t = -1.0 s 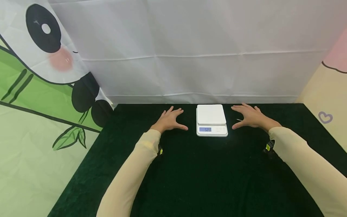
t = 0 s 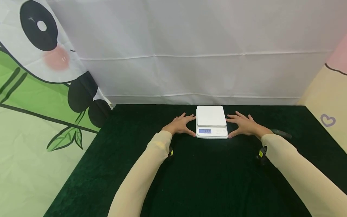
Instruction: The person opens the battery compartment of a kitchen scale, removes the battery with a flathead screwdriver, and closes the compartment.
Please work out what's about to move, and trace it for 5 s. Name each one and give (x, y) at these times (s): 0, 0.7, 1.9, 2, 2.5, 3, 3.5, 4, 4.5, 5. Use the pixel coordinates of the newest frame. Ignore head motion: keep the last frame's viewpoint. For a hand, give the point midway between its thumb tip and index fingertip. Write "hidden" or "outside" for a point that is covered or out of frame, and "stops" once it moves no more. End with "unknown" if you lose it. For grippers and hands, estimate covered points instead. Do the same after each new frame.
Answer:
white digital kitchen scale: (211, 122) (212, 121) (213, 114) (214, 113) (214, 111) (214, 113) (213, 112) stops
small white battery cover: hidden hidden hidden hidden hidden (207, 117) (206, 114) (205, 112) stops
left hand: (191, 125) (191, 125) (191, 116) (191, 115) (191, 112) (192, 109) stops

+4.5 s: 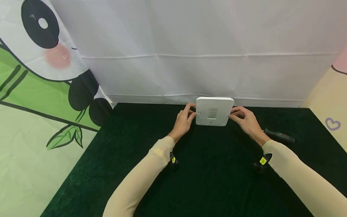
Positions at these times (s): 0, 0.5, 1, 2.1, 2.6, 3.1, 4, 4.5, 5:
white digital kitchen scale: (214, 112) (213, 112) (212, 110) (211, 113) (211, 121) (211, 129) stops
small white battery cover: (205, 113) (204, 112) (203, 110) (202, 111) (201, 118) (202, 126) stops
left hand: (191, 110) (191, 108) (191, 108) (190, 114) (190, 122) (190, 129) (188, 114) (191, 112) (188, 113)
right hand: (225, 114) (224, 112) (224, 112) (222, 116) (221, 123) (220, 130) (222, 134) (220, 137) (220, 137)

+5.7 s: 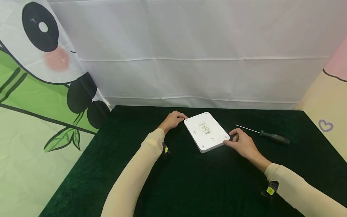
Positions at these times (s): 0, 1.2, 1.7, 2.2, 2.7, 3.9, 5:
small white battery cover: (198, 131) (199, 134) (200, 134) (201, 135) (203, 135) stops
left hand: (181, 119) (177, 126) (177, 126) (178, 127) (178, 128) (182, 126) (186, 129)
right hand: (222, 137) (224, 134) (222, 134) (219, 134) (219, 133) (212, 127) (204, 131)

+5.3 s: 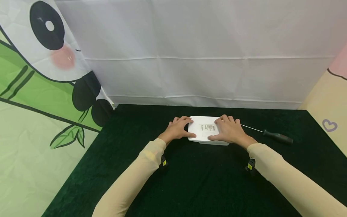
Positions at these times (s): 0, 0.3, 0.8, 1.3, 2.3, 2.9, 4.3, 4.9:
small white battery cover: (208, 134) (208, 134) (208, 133) (208, 133) (208, 134) (207, 133) (238, 133) (245, 135)
right hand: (207, 129) (207, 129) (207, 129) (207, 129) (204, 137) (205, 136) (237, 136) (243, 138)

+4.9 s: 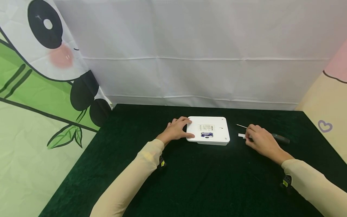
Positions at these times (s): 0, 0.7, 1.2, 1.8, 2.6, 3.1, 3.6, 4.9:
dark-handled flathead screwdriver: (274, 136) (274, 136) (265, 134) (265, 134) (261, 129) (245, 121) (233, 121) (241, 129)
right hand: (241, 139) (250, 133) (261, 135) (262, 135) (260, 130) (243, 121) (234, 119) (239, 128)

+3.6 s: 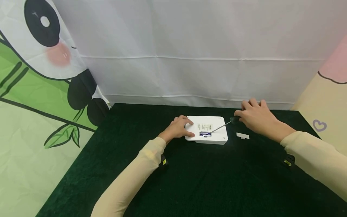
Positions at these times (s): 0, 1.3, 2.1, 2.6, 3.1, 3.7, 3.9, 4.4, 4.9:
dark-handled flathead screwdriver: (235, 119) (241, 127) (243, 133) (243, 129) (236, 125) (234, 123) (232, 122) (231, 121) (241, 127)
right hand: (232, 118) (236, 127) (237, 134) (241, 130) (234, 124) (232, 122) (231, 121) (230, 120) (236, 126)

